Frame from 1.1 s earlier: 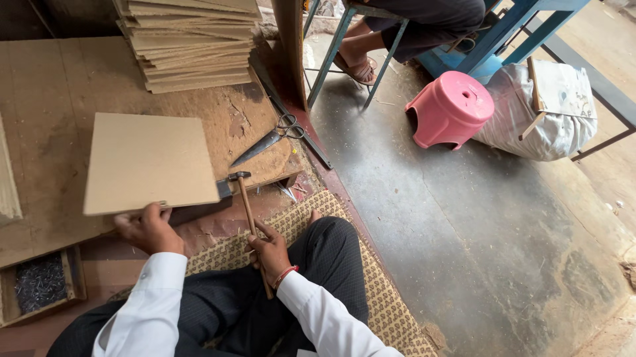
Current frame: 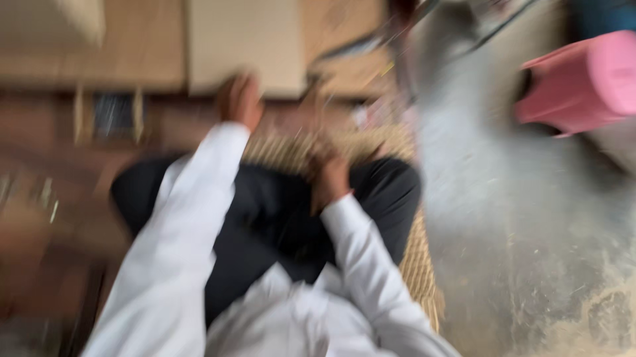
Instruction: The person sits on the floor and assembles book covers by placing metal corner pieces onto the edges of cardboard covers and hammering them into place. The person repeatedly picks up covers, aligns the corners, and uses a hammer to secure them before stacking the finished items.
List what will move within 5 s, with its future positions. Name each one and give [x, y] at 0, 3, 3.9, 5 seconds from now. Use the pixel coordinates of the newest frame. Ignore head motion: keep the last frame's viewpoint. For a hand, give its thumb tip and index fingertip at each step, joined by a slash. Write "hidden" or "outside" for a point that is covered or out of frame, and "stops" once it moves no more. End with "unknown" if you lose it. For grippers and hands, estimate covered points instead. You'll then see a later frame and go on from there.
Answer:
small hammer with wooden handle: [318, 129] [277, 112] [317, 128] [310, 123]
tan cardboard cover: [246, 42] hidden [239, 9] outside
right hand: [326, 156]/[321, 132] [267, 143]/[259, 122] [307, 140]/[312, 124] [374, 51]/[370, 45]

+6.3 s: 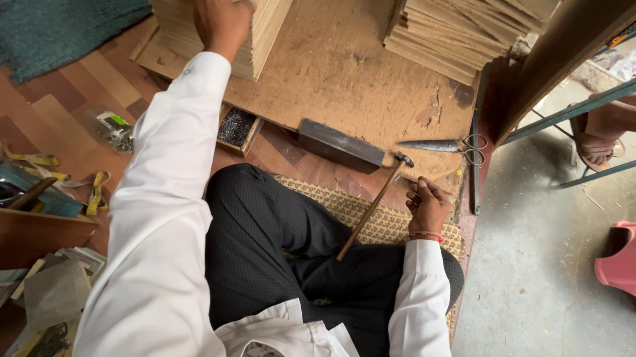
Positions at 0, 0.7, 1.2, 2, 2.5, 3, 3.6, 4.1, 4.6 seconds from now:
tan cardboard cover: hidden [225, 15] outside [415, 147] [411, 148] [397, 110] [362, 97] [347, 118] [346, 118]
left hand: [249, 5]/outside [196, 5]/outside outside [364, 161]/[375, 162] [360, 183]/[382, 174] [364, 124]/[357, 121] [357, 117]/[365, 114] [318, 148]/[316, 117] [306, 130]/[309, 121]
right hand: [422, 182]/[420, 178] [424, 182]/[422, 177] [423, 182]/[421, 177] [437, 192]/[436, 173] [429, 191]/[435, 169] [470, 190]/[448, 168] [458, 186]/[437, 174] [388, 173]/[400, 163] [371, 151]/[371, 143]

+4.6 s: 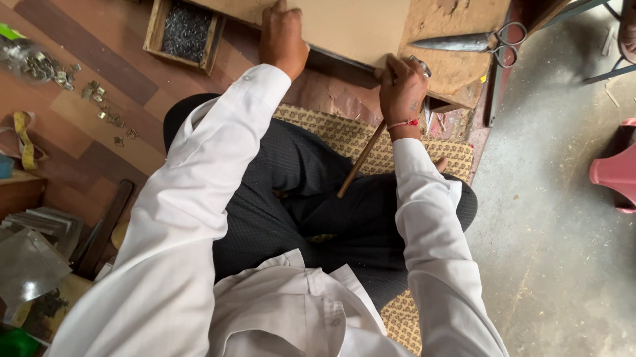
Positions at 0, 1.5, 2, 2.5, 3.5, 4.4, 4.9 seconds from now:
tan cardboard cover: [353, 15] [342, 4] stops
left hand: [297, 36]/[300, 22] [76, 137]/[72, 135] unknown
right hand: [387, 66]/[389, 54] [376, 84]/[378, 75] [377, 86]/[380, 78] [356, 105]/[358, 96] [350, 137]/[343, 139] [354, 126]/[348, 130] [348, 128]/[346, 124]

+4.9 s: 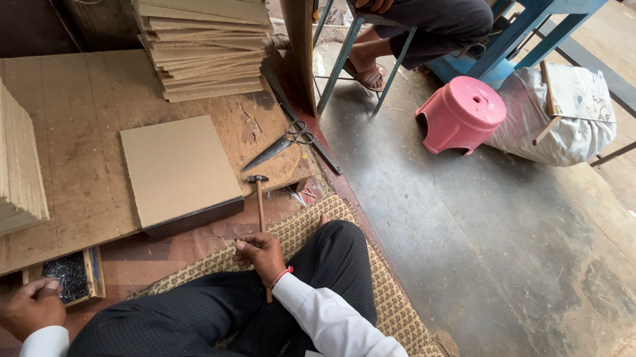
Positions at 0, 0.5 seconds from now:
left hand: [51, 270]/[54, 269] [112, 237]/[110, 233]

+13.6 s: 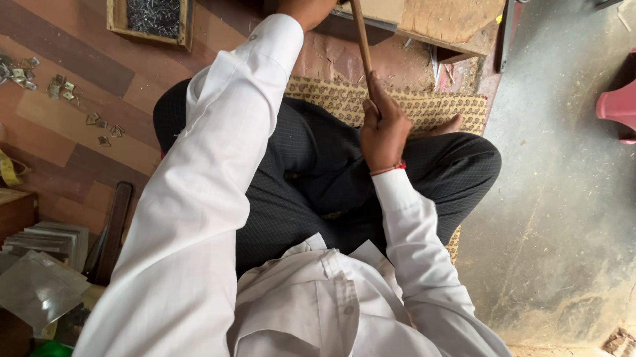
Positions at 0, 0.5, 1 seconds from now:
small hammer with wooden handle: [367, 60] [393, 66] [397, 102]
right hand: [372, 98]/[380, 72] [382, 112]/[399, 86] [389, 114]/[397, 93]

